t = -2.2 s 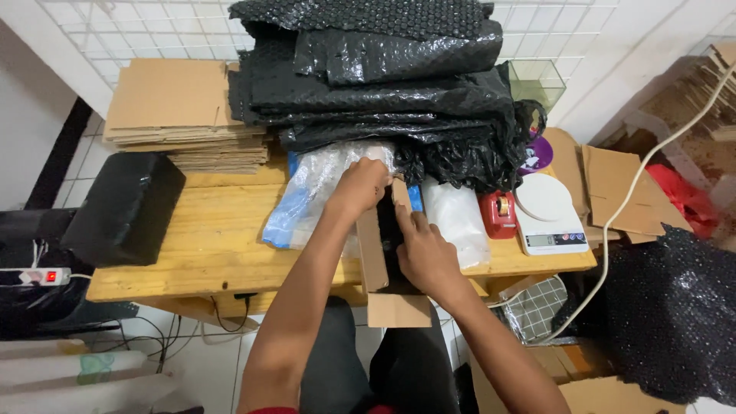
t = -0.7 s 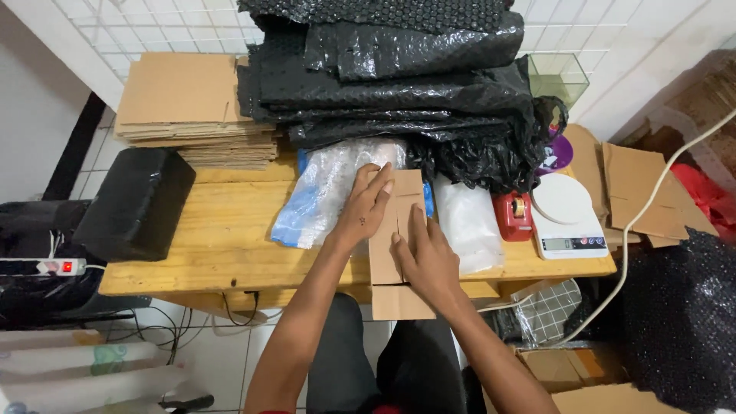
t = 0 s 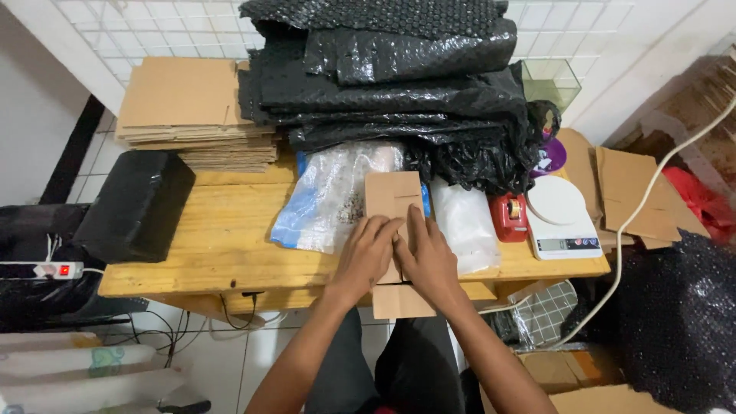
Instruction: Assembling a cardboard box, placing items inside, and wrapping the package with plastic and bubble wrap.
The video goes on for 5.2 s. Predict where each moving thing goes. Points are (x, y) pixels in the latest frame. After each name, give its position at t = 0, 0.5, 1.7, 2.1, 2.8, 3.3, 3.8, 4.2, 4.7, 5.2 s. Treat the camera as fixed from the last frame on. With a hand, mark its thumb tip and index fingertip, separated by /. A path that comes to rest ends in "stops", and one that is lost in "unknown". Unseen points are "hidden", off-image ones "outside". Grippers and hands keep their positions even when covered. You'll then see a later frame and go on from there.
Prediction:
left hand: (389, 239)/(404, 224) (417, 327)/(396, 283) (398, 278)/(385, 275) (397, 272)/(387, 269) (394, 270)/(404, 260) (419, 287)/(402, 256) (420, 290)/(410, 255) stops
right hand: (397, 238)/(412, 208) (397, 237)/(413, 211) (426, 248)/(409, 224) (432, 247)/(416, 233) (404, 236)/(403, 216) (401, 234)/(404, 215) (408, 201)/(410, 193) (384, 185)/(390, 173) stops

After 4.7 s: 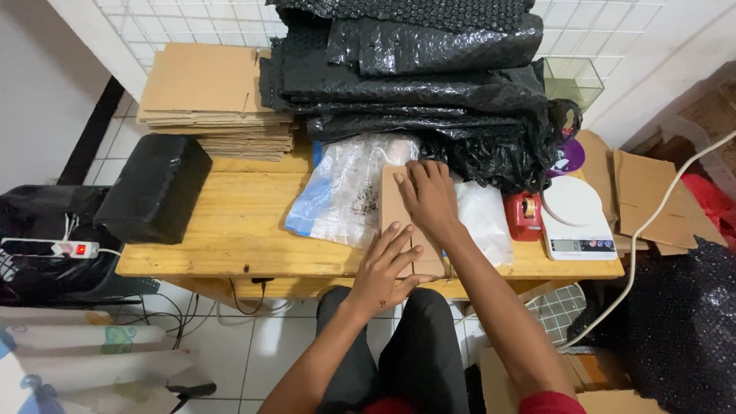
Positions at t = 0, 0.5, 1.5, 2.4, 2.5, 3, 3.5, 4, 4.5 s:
black bubble wrap sheet: (403, 13) (403, 13) (403, 13) outside outside outside (379, 81) (368, 216) (368, 229)
left hand: (431, 279)/(423, 249) (431, 279)/(423, 248) (433, 278)/(424, 247) (427, 277)/(422, 247) (428, 276)/(421, 246) (433, 276)/(425, 236) (391, 243)/(401, 197) (366, 265)/(375, 254) (362, 307)/(373, 297)
right hand: (401, 177)/(407, 166) (400, 177)/(408, 166) (401, 178)/(407, 167) (432, 39)/(438, 23) (436, 34)/(439, 10) outside (474, 129)/(449, 130) (428, 244)/(416, 223) (418, 220)/(394, 193)

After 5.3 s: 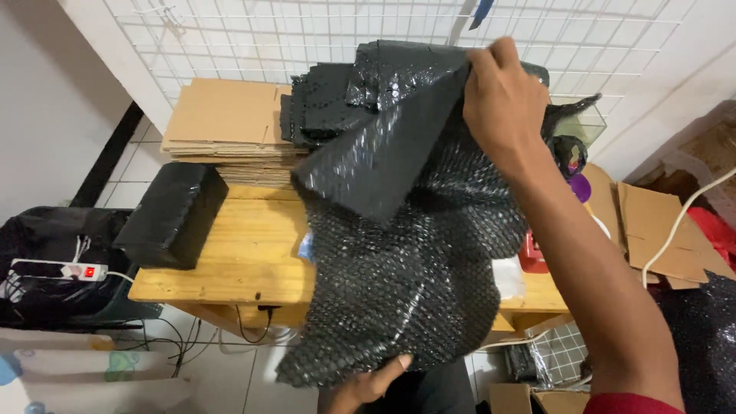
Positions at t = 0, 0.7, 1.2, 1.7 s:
black bubble wrap sheet: (408, 230) (405, 186) stops
left hand: (409, 359)/(401, 325) (411, 349)/(374, 333) stops
right hand: (475, 63)/(473, 58) (431, 16)/outside (420, 53)/(451, 13) (417, 58)/(441, 28)

